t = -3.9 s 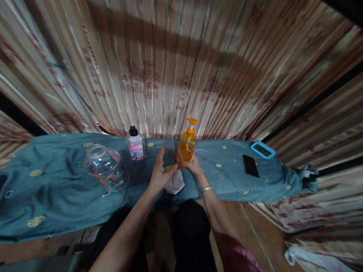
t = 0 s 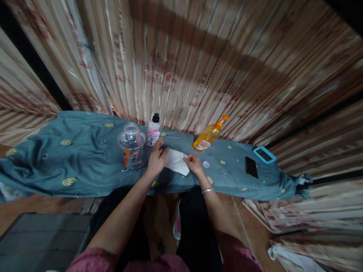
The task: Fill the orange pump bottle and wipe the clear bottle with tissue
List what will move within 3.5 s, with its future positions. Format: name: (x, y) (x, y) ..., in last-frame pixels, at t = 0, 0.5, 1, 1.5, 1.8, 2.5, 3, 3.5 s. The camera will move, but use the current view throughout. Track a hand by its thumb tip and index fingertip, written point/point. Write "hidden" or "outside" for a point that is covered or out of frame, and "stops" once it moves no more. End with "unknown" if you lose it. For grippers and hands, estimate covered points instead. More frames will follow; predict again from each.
small clear bottle with pink label: (153, 132) (153, 132) (175, 143) (175, 149) (176, 149) (177, 151) stops
black bottle cap: (156, 118) (156, 118) (181, 130) (183, 138) (183, 138) (184, 140) (181, 140) (188, 137)
left hand: (168, 148)/(163, 136) (165, 148)/(154, 136) (180, 155)/(162, 135) (180, 158)/(172, 144) stops
right hand: (182, 155)/(183, 153) (155, 126)/(158, 120) (172, 138)/(179, 132) (176, 137)/(178, 139) (178, 141)/(177, 138) (180, 141)/(180, 138) (184, 140)/(184, 137) (179, 144)/(183, 140)

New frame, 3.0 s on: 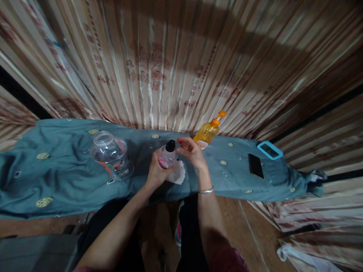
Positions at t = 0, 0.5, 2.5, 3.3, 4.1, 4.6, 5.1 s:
small clear bottle with pink label: (167, 156) (168, 157) (168, 174) (168, 174) (168, 156) (173, 155) (173, 156)
black bottle cap: (171, 145) (173, 145) (194, 183) (194, 183) (194, 183) hidden hidden
large clear bottle with silver and orange label: (111, 157) (111, 157) hidden (156, 195) (200, 188) stops
right hand: (174, 145)/(174, 141) (166, 152)/(172, 145) (180, 183)/(183, 175) (186, 207)/(172, 192) (216, 207)/(198, 196) (212, 205)/(205, 194) (211, 202)/(208, 190)

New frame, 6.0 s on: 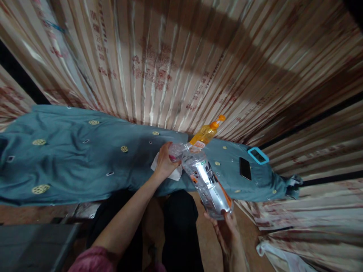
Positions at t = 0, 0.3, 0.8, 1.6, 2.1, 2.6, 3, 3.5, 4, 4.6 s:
large clear bottle with silver and orange label: (208, 184) (208, 184) (211, 185) (212, 184) stops
right hand: (223, 210)/(221, 197) (223, 213)/(226, 194) (222, 214)/(229, 193) (222, 214)/(231, 195) (223, 214)/(233, 195) (224, 213)/(234, 194) stops

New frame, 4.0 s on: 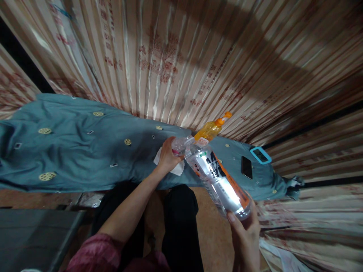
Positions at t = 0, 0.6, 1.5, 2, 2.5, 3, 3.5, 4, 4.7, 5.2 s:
left hand: (183, 155)/(175, 138) (182, 155)/(175, 138) (182, 154)/(174, 137) (183, 153)/(174, 137) (179, 148)/(174, 137) (180, 148)/(174, 137) unknown

